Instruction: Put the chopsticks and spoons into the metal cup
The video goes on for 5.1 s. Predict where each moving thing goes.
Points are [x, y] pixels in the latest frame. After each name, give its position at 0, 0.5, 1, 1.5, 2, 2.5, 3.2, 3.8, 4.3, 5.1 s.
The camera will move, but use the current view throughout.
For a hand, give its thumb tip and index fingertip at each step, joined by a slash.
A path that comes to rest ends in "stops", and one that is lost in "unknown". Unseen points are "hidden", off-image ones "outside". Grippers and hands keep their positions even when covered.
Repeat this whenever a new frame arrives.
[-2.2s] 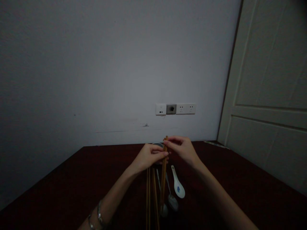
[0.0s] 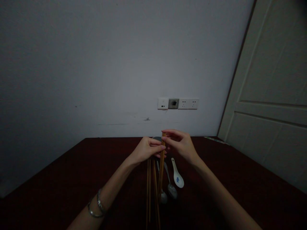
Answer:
pair of wooden chopsticks: [162, 166] [162, 163] [160, 162] [156, 158] [160, 121] [158, 129] [157, 133] stops
left hand: [167, 148]/[169, 151] [166, 148]/[167, 151] [165, 148]/[167, 150] [161, 148]/[162, 147] [139, 140]/[140, 145] [135, 148]/[136, 153] stops
right hand: [164, 139]/[161, 132] [164, 140]/[161, 130] [162, 140]/[162, 141] [157, 134]/[158, 136] [160, 104]/[162, 104] [157, 113]/[158, 113] [155, 122]/[157, 122] [154, 122]/[155, 122] [154, 123]/[154, 123] [153, 125]/[154, 125]

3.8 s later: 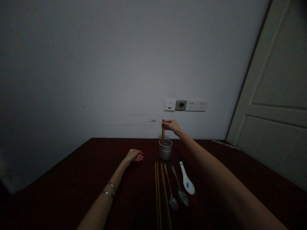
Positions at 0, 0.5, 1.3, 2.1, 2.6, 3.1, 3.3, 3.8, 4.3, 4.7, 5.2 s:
left hand: [142, 151]/[142, 155] [142, 151]/[142, 154] [141, 152]/[142, 154] [141, 152]/[142, 154] [141, 151]/[142, 155] [142, 152]/[142, 154] [142, 152]/[142, 154] [143, 151]/[143, 153] [156, 168]/[153, 170] [158, 173]/[154, 176] [158, 173]/[154, 176]

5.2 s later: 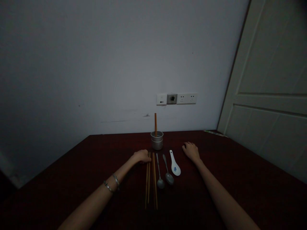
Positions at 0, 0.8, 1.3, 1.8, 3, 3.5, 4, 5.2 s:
pair of wooden chopsticks: [148, 179] [149, 180] [146, 157] [147, 149] [153, 148] [154, 148] [153, 149] [156, 155]
left hand: [150, 161]/[146, 163] [152, 160]/[148, 158] [149, 140]/[146, 143] [149, 134]/[147, 137] [155, 133]/[152, 133] [158, 131]/[158, 130] [157, 132]/[159, 131] [160, 139]/[163, 138]
right hand: [184, 146]/[184, 144] [184, 146]/[184, 144] [184, 146]/[184, 145] [185, 146]/[185, 142] [151, 142]/[150, 144] [153, 144]/[150, 145] [165, 140]/[161, 138] [157, 133]/[155, 127]

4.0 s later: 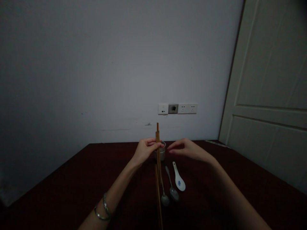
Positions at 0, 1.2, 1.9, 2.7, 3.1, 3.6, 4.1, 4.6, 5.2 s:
pair of wooden chopsticks: [159, 162] [163, 170] [162, 170] [157, 164] [156, 161] [156, 161] [156, 161] [162, 127] [161, 132]
left hand: [162, 143]/[163, 143] [166, 152]/[169, 151] [166, 152]/[169, 151] [160, 144]/[162, 147] [159, 142]/[160, 144] [159, 143]/[160, 143] [160, 143]/[160, 141] [142, 137]/[143, 138] [132, 150]/[134, 152]
right hand: [170, 152]/[166, 150] [163, 145]/[160, 139] [163, 146]/[159, 140] [163, 157]/[158, 154] [157, 156]/[155, 155] [156, 156]/[155, 156] [155, 156]/[154, 157] [161, 125]/[161, 126] [161, 128]/[161, 129]

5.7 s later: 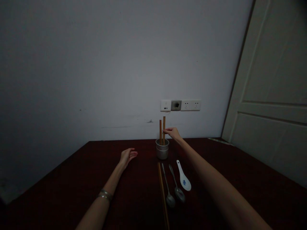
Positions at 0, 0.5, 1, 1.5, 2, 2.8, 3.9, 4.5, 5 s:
left hand: [132, 150]/[134, 149] [133, 150]/[134, 149] [132, 150]/[134, 149] [133, 150]/[134, 149] [132, 149]/[134, 150] [132, 149]/[134, 150] [140, 155]/[140, 156] [160, 172]/[157, 175] [163, 172]/[158, 172]
right hand: [163, 131]/[163, 132] [163, 133]/[163, 134] [162, 134]/[163, 135] [162, 135]/[162, 136] [162, 136]/[162, 136] [191, 149]/[190, 149] [192, 159]/[191, 156] stops

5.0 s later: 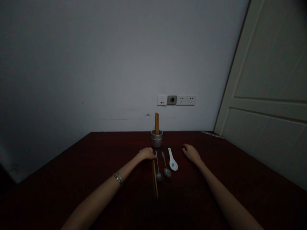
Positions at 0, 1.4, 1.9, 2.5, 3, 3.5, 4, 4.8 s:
pair of wooden chopsticks: [155, 174] hidden [147, 173] [145, 174] [145, 173] [146, 173] [149, 151] [157, 140]
right hand: [184, 148]/[182, 146] [184, 149]/[183, 146] [184, 149]/[182, 146] [184, 149]/[183, 146] [184, 149]/[183, 146] [184, 149]/[182, 146] [173, 135]/[170, 134] [154, 137]/[154, 141]

